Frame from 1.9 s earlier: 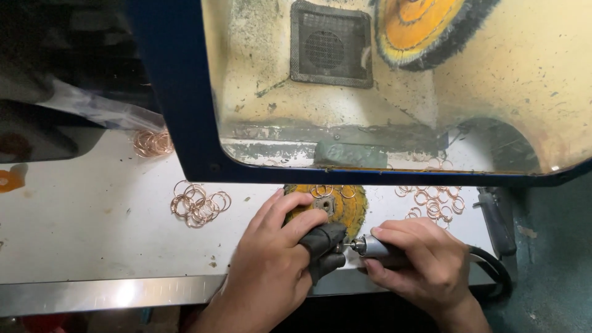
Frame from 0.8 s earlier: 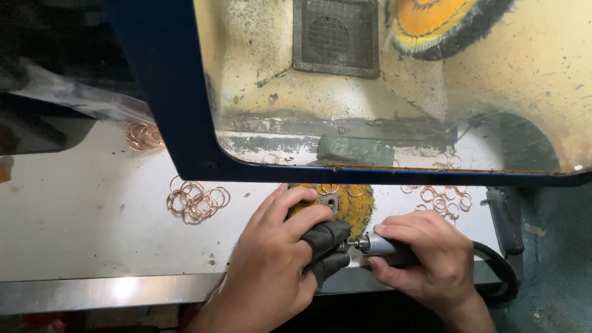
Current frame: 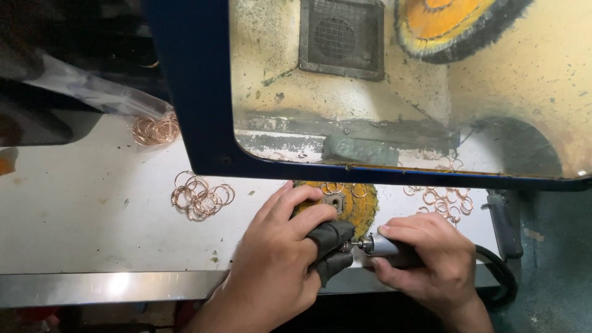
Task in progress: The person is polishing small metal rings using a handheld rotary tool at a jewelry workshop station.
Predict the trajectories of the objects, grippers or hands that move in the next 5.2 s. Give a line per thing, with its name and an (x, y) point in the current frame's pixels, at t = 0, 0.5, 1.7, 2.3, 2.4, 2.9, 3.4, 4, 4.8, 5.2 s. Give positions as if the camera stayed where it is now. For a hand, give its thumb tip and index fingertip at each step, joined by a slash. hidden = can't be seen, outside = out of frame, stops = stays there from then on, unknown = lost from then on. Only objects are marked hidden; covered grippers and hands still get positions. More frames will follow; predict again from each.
handheld rotary tool: (382, 245) (382, 245) (441, 242) (425, 234) (424, 235) (422, 234) (422, 235) (479, 232) (403, 239) (431, 251)
small copper ring: (346, 247) (346, 247) (345, 247) (344, 245) (334, 243) (276, 186) (277, 175) hidden hidden hidden
left hand: (313, 259)/(329, 242) (312, 259)/(325, 246) (339, 256)/(327, 250) (342, 256)/(334, 236) (320, 248)/(317, 226) (237, 209)/(240, 210) (245, 198)/(240, 203) (285, 288)/(310, 246) (296, 280)/(312, 251) (311, 277)/(311, 239)
right hand: (370, 257)/(384, 230) (371, 256)/(384, 230) (410, 253)/(436, 227) (404, 240)/(433, 224) (404, 240)/(433, 224) (402, 240)/(432, 222) (401, 241)/(431, 222) (454, 222)/(481, 205) (389, 244)/(397, 229) (397, 249)/(407, 234)

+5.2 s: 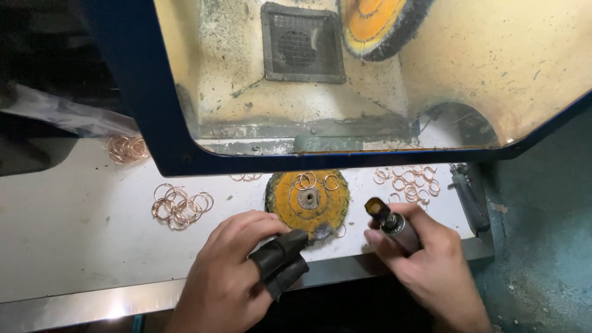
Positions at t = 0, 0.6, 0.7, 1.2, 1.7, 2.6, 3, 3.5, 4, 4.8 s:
handheld rotary tool: (401, 231) (384, 230) (363, 225) (356, 222) (351, 219) (355, 214) (349, 209) (356, 206) (418, 197) (393, 196)
small copper ring: (339, 230) (345, 237) (324, 232) (327, 225) (326, 230) (323, 237) stops
small copper ring: (395, 198) (395, 198) (395, 198) (395, 198) (395, 198) (395, 198) (395, 198) (395, 198) (379, 203) (354, 210)
left hand: (290, 268)/(286, 232) (298, 275)/(291, 235) (296, 280)/(298, 238) (294, 276)/(312, 231) (291, 280)/(315, 238) (299, 257)/(302, 252) (308, 255)/(306, 229) (325, 245)/(307, 224) (314, 249)/(309, 228) (302, 250)/(309, 227)
right hand: (370, 234)/(378, 219) (345, 241)/(359, 222) (338, 236)/(351, 217) (340, 235)/(337, 197) (334, 233)/(335, 197) (332, 236)/(344, 194) (321, 234)/(339, 187) (328, 233)/(357, 182) (388, 202)/(423, 180) (361, 205)/(377, 187)

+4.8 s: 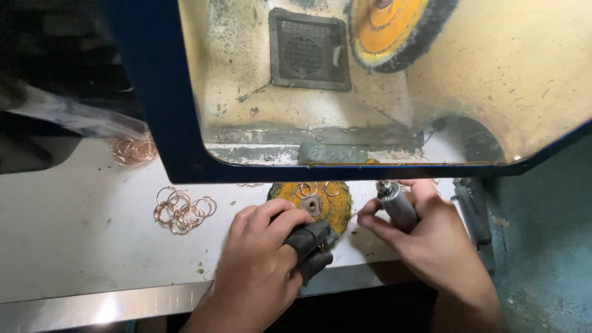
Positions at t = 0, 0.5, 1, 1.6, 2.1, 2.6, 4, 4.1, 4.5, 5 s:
handheld rotary tool: (397, 205) (370, 223) (362, 221) (357, 219) (365, 227) (357, 241) (358, 250) (357, 248) (364, 239) (362, 233)
small copper ring: (357, 218) (333, 235) (328, 239) (326, 244) (327, 244) hidden hidden hidden (324, 246) hidden
left hand: (304, 257)/(312, 235) (310, 256)/(310, 239) (308, 255)/(312, 230) (307, 256)/(296, 256) (301, 260)/(302, 249) (299, 264)/(305, 248) (299, 254)/(304, 247) (299, 257)/(303, 241) (301, 261)/(305, 246) (297, 266)/(300, 254)
right hand: (365, 214)/(381, 196) (342, 240)/(352, 203) (338, 242)/(345, 205) (336, 239)/(344, 204) (338, 245)/(351, 205) (332, 252)/(352, 223) (330, 256)/(353, 228) (329, 256)/(351, 228) (337, 251)/(352, 219) (330, 249)/(348, 210)

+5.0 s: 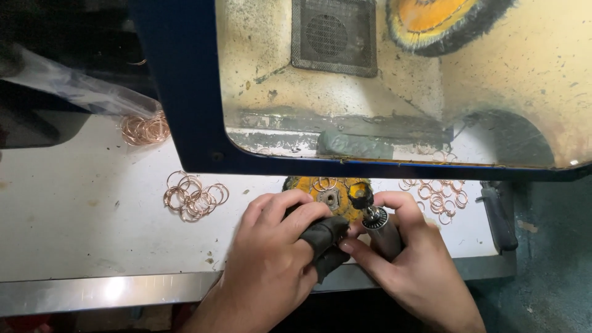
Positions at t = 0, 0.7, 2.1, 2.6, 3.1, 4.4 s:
handheld rotary tool: (382, 230) (381, 218) (387, 226) (408, 216) (416, 214) (402, 233)
left hand: (311, 261)/(315, 249) (310, 255)/(322, 236) (308, 249)/(325, 238) (311, 263)/(319, 246) (316, 260)/(319, 248) (325, 253)/(328, 232)
right hand: (346, 246)/(368, 205) (341, 245)/(367, 198) (350, 246)/(371, 204) (365, 236)/(395, 195) (371, 237)/(418, 191) (397, 238)/(412, 215)

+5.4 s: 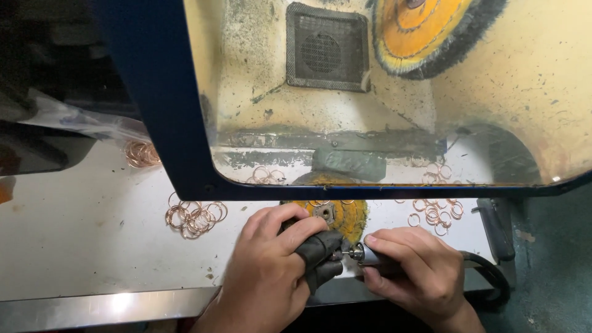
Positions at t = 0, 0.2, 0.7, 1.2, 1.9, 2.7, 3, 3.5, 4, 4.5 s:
left hand: (315, 265)/(326, 239) (309, 267)/(325, 243) (307, 266)/(326, 243) (307, 267)/(324, 247) (310, 267)/(325, 245) (309, 267)/(323, 249) (307, 270)/(315, 258) (304, 275)/(313, 261) (309, 270)/(324, 248) (311, 271)/(318, 257)

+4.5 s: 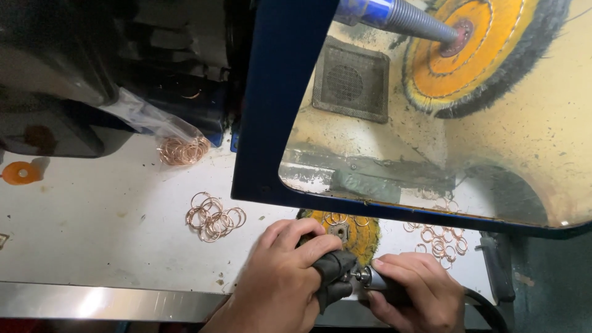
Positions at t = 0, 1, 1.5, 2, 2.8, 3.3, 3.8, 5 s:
handheld rotary tool: (381, 278) (382, 278) (380, 278) (400, 278) (420, 269) stops
small copper ring: (347, 276) (346, 276) (346, 275) (346, 277) (348, 272) (350, 275) (300, 249) (269, 231)
left hand: (320, 287)/(328, 274) (314, 287)/(324, 280) (316, 286)/(326, 277) (311, 290)/(322, 281) (332, 284)/(326, 273) (327, 289)/(331, 276) (288, 256)/(291, 229) (245, 256)/(257, 215)
right hand: (369, 290)/(378, 264) (367, 288)/(378, 264) (367, 289)/(377, 262) (386, 293)/(396, 264) (403, 271)/(426, 257) (406, 269)/(427, 258) (412, 275)/(431, 254) (411, 270)/(430, 250)

